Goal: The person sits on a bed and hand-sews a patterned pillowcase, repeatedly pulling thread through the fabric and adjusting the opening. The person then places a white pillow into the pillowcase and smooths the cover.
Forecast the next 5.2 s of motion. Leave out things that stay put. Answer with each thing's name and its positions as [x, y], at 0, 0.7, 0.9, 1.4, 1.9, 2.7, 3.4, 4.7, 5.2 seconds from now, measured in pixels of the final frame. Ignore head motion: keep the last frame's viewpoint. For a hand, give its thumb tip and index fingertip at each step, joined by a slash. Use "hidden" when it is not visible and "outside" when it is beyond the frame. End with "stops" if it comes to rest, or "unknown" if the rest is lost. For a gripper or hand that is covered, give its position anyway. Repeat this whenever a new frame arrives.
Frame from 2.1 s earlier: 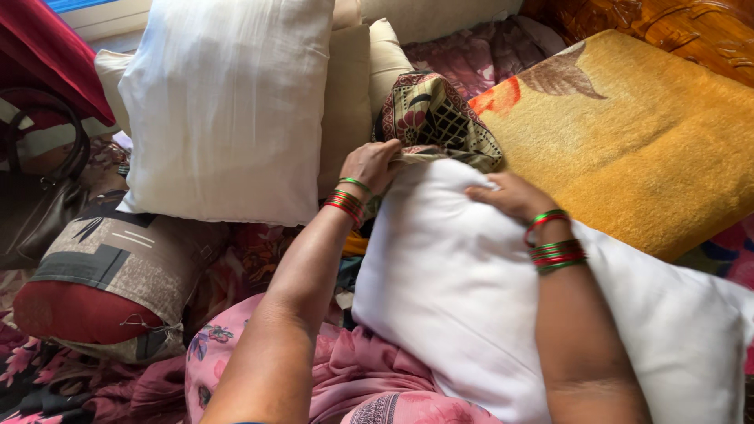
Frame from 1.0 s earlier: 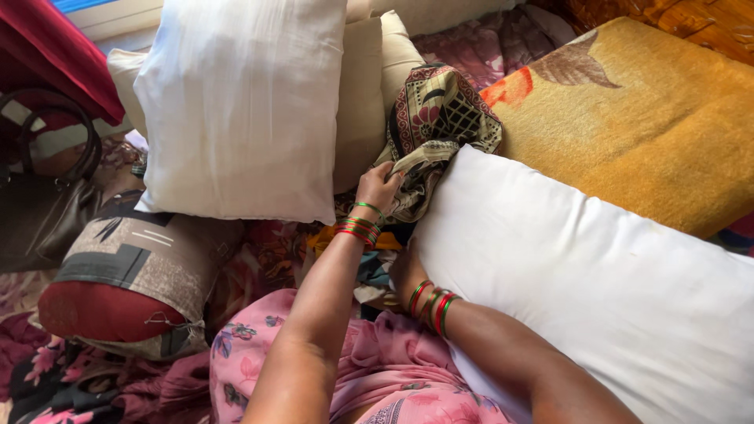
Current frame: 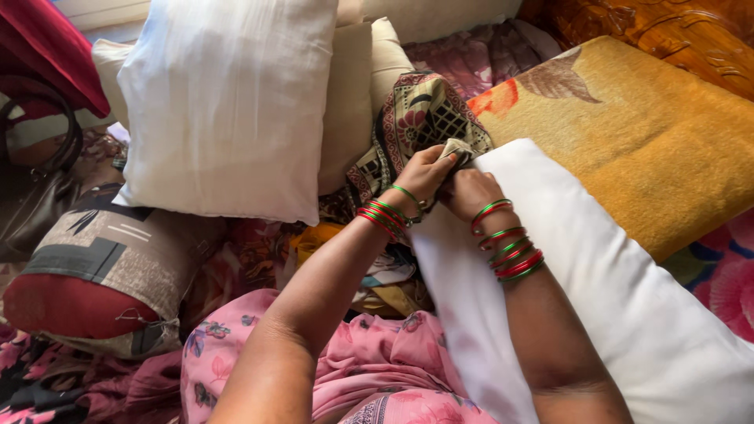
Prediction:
white pillow: [577, 294] [572, 303] [574, 303] [574, 296] [577, 303] [551, 311] [564, 316] [576, 323] [587, 329]
floral patterned pillowcase: [418, 130] [421, 136] [422, 128] [431, 115] [429, 110] [443, 151] [431, 159] [435, 165] [448, 174]
left hand: [454, 157]/[461, 156] [472, 171]/[485, 166] [477, 184]/[473, 187] [425, 149]/[425, 141] [466, 139]/[489, 108] [404, 215]/[402, 204] [395, 256]/[381, 240] [484, 275]/[473, 262] [523, 261]/[524, 220]
right hand: [446, 193]/[454, 188] [517, 185]/[549, 197] [525, 183]/[553, 189] [518, 182]/[542, 163] [477, 194]/[493, 181] [550, 168]/[553, 169] [416, 245]/[436, 243] [520, 182]/[517, 174] [537, 197]/[562, 201]

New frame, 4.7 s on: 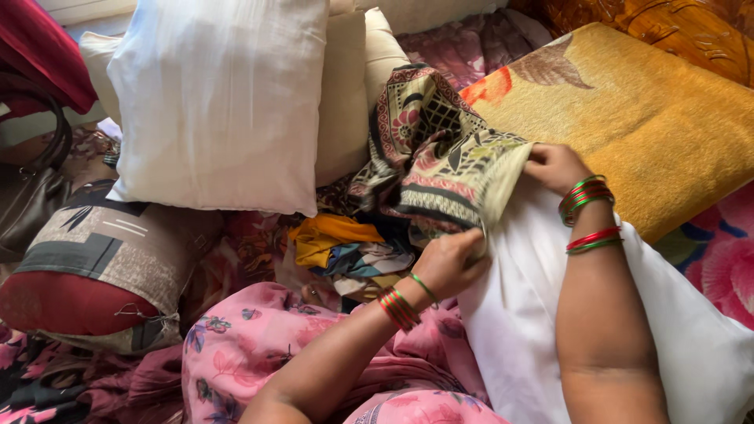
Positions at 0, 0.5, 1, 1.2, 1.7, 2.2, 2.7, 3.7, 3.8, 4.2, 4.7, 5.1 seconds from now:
white pillow: [577, 306] [588, 313] [588, 298] [579, 302] [576, 316] [565, 311] [568, 259] [593, 272] [589, 275] [583, 255] [578, 256] [562, 257]
floral patterned pillowcase: [436, 153] [450, 160] [426, 155] [441, 166] [470, 189] [467, 201] [533, 142] [480, 148] [483, 146] [485, 131] stops
left hand: [488, 259]/[477, 247] [527, 245]/[527, 204] [506, 158]/[509, 139] [548, 189]/[559, 168] [542, 266]/[548, 246] [429, 268]/[430, 277] [482, 250]/[464, 184] [437, 224]/[433, 209] [434, 223]/[430, 206] [463, 217]/[461, 206] [483, 236]/[471, 224] [499, 215]/[490, 171]
right hand: [520, 169]/[517, 161] [537, 184]/[562, 188] [511, 212]/[535, 178] [530, 212]/[542, 195] [569, 189]/[557, 171] [565, 189]/[560, 181] [650, 116]/[638, 109] [467, 240]/[473, 240] [468, 231]/[473, 233] [483, 172]/[488, 173] [515, 165]/[521, 167] [589, 172]/[621, 180]

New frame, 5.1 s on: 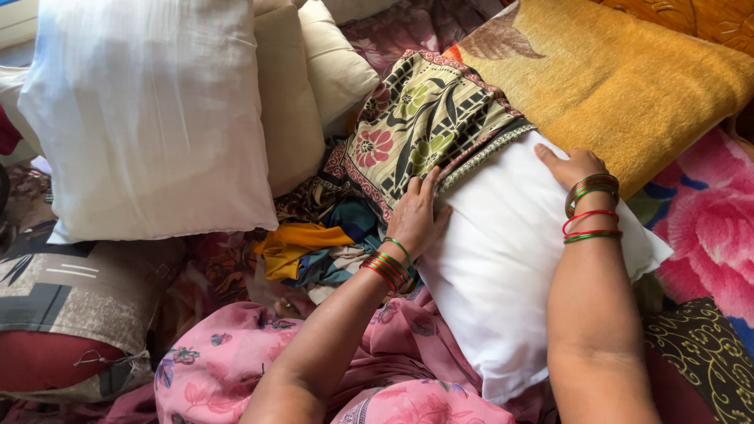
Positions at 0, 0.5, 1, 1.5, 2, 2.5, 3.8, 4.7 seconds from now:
white pillow: [518, 241] [497, 236] [482, 249] [495, 265] [485, 276] [499, 269] [486, 272] [481, 235]
floral patterned pillowcase: [424, 130] [398, 131] [369, 137] [417, 169] [418, 171] [425, 171] [437, 136] [416, 146]
left hand: [449, 210]/[434, 166] [423, 168]/[429, 135] [451, 130]/[445, 126] [507, 233]/[514, 200] [400, 267]/[407, 238] [388, 260]/[375, 250] [492, 264]/[504, 243] [433, 224]/[430, 199]
right hand: [535, 151]/[567, 153] [459, 178]/[497, 155] [422, 202]/[436, 183] [477, 176]/[489, 167] [483, 174]/[491, 162] [427, 352]/[400, 294] [462, 196]/[482, 177] [463, 192]/[466, 158]

